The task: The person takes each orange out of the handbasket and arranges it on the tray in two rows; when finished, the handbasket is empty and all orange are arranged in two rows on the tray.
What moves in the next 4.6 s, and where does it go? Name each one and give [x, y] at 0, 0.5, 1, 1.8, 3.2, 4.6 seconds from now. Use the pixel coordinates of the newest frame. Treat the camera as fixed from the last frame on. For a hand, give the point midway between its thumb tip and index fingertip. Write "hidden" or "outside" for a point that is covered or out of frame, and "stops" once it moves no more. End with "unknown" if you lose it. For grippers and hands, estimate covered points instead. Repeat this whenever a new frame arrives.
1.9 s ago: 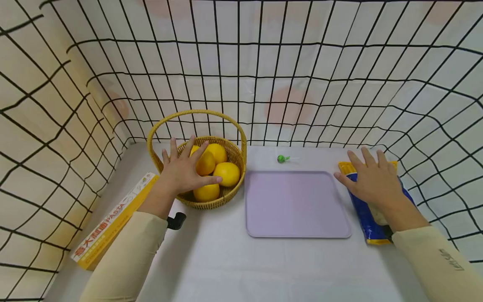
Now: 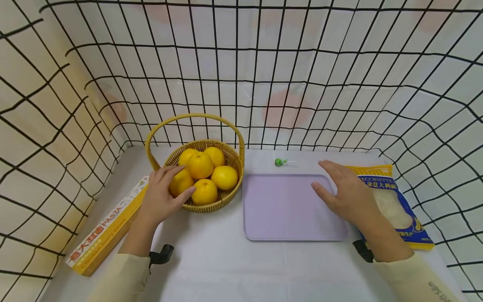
left hand: [193, 178] [178, 182] stops
right hand: [319, 174] [299, 177] [280, 176] [255, 178] [215, 166] [204, 162]

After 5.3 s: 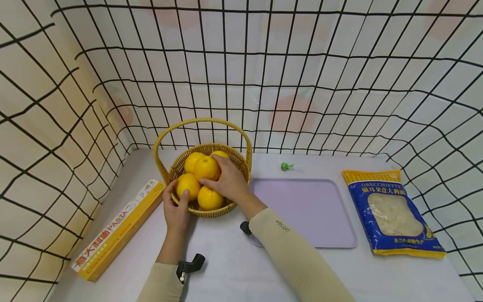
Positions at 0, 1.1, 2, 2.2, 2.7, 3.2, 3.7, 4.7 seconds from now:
yellow-orange citrus fruit: [207, 169] [208, 170] [208, 168] [208, 168] [207, 168] [210, 166] [219, 166] [247, 176]
right hand: [210, 167] [211, 167] [212, 166] [212, 167] [212, 166] [214, 165] [224, 168] [254, 176]

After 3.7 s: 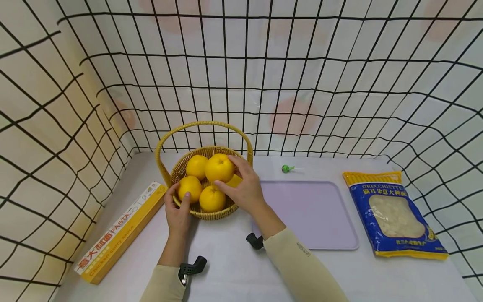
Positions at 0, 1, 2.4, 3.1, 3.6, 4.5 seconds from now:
yellow-orange citrus fruit: [220, 169] [248, 177] [265, 177] [263, 180] stops
right hand: [225, 170] [254, 178] [270, 176] [267, 179] stops

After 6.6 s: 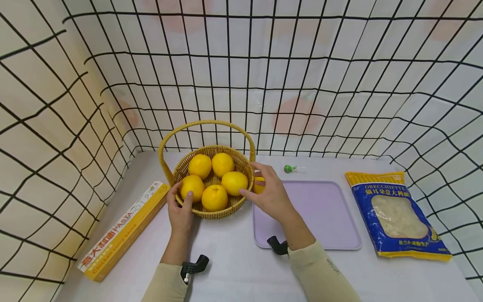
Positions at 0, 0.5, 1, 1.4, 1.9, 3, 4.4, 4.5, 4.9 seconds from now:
right hand: [248, 177] [232, 189] [221, 193] [217, 194] [214, 196] [213, 197] [215, 192] [216, 192] [222, 191]

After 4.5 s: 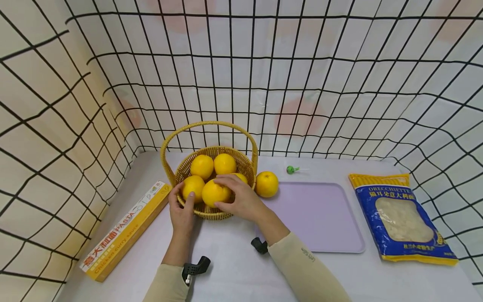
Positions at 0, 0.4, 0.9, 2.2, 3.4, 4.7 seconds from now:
yellow-orange citrus fruit: [217, 194] [220, 192] [231, 191] [262, 183] [290, 176] [309, 180]
right hand: [218, 193] [223, 192] [233, 194] [265, 183] [295, 174] [313, 176]

